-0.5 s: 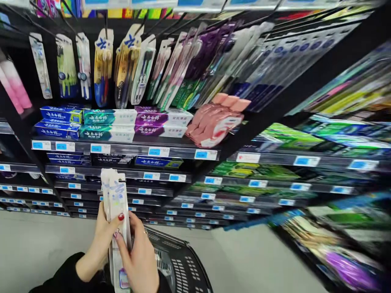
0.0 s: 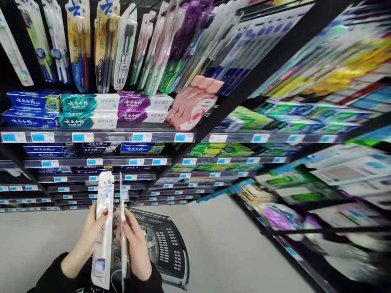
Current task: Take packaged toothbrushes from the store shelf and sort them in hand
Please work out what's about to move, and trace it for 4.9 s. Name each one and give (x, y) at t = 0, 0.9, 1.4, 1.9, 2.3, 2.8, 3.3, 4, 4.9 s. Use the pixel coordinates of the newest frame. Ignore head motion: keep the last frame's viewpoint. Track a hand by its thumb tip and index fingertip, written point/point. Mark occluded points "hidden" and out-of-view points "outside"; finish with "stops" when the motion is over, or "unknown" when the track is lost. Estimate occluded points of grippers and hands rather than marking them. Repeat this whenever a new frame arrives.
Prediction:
bunch of white toothbrush packs: (104, 230) (100, 233) (105, 237) (112, 238) (112, 236) (114, 233) (107, 232) (118, 235) (117, 228)
left hand: (107, 208)/(105, 202) (102, 208)/(102, 204) (99, 215)/(116, 217) (110, 219)/(115, 221) (112, 219)/(116, 217) (112, 215)/(112, 218) (109, 212)/(116, 211) (122, 221)/(121, 225) (117, 210)/(121, 211)

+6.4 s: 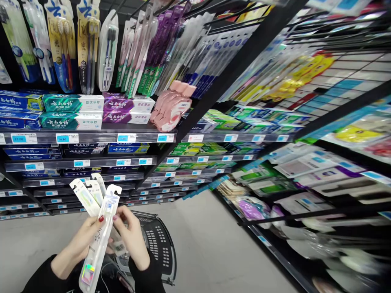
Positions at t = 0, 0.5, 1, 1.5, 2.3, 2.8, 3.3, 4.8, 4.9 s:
bunch of white toothbrush packs: (100, 232) (93, 209) (105, 229) (106, 228) (109, 235) (105, 239) (104, 241) (101, 235) (101, 234)
left hand: (105, 217)/(108, 220) (100, 213)/(107, 206) (104, 238)/(112, 226) (112, 242)/(118, 227) (115, 244)/(105, 210) (106, 232)/(108, 220) (109, 240)/(109, 229) (100, 219)/(97, 205) (100, 220)/(99, 206)
right hand: (115, 213)/(114, 216) (135, 207)/(134, 205) (123, 208)/(124, 211) (118, 206)/(113, 205) (124, 209)/(111, 210) (125, 212)/(118, 208) unknown

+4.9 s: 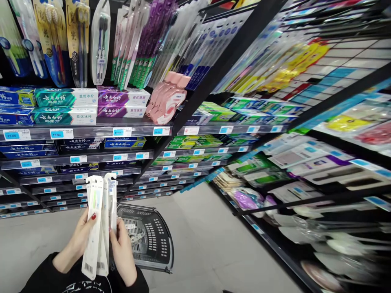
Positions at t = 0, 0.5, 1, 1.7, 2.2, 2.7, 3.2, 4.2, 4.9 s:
bunch of white toothbrush packs: (98, 227) (101, 231) (104, 233) (106, 230) (98, 226) (100, 229) (99, 233) (92, 215) (104, 224)
left hand: (97, 214)/(96, 200) (100, 217)/(102, 207) (101, 225)/(105, 216) (99, 211)/(105, 207) (99, 214)/(94, 195) (103, 222)/(101, 212) (103, 221)/(101, 214) (96, 205)/(94, 199) (103, 213)/(106, 213)
right hand: (111, 226)/(110, 224) (115, 223)/(111, 227) (114, 223)/(113, 232) (112, 225)/(109, 221) (136, 212)/(137, 207) (115, 214)/(117, 215) (114, 218)/(108, 216) (165, 229)/(151, 221) (122, 216)/(123, 203)

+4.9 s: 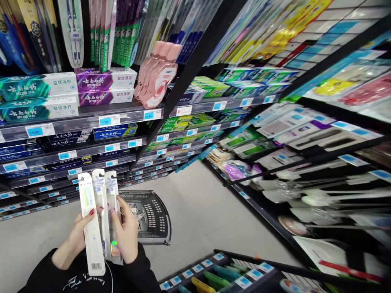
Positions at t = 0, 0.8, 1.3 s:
bunch of white toothbrush packs: (98, 221) (89, 221) (91, 220)
left hand: (95, 210)/(100, 209) (88, 206)/(94, 200) (87, 210)/(83, 197)
right hand: (115, 210)/(116, 197) (89, 231)/(94, 233) (121, 205)/(124, 205)

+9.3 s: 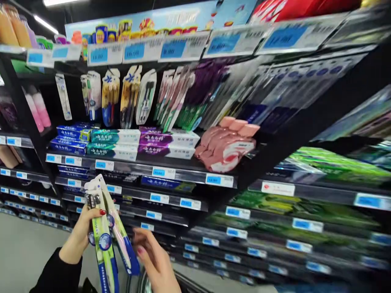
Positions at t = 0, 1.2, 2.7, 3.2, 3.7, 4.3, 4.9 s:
bunch of green and blue toothbrush packs: (108, 234) (102, 286) (108, 291) (111, 291) (108, 291) (108, 288) (111, 285)
left hand: (100, 212)/(102, 197) (105, 255)/(110, 247) (116, 260)/(119, 254) (115, 264)/(120, 255) (114, 265)/(119, 260) (115, 261)/(120, 254) (114, 262)/(122, 257)
right hand: (143, 249)/(138, 240) (132, 273)/(138, 256) (143, 292)/(142, 277) (126, 284)/(131, 274) (126, 287)/(123, 279) outside/(117, 291) outside/(160, 292)

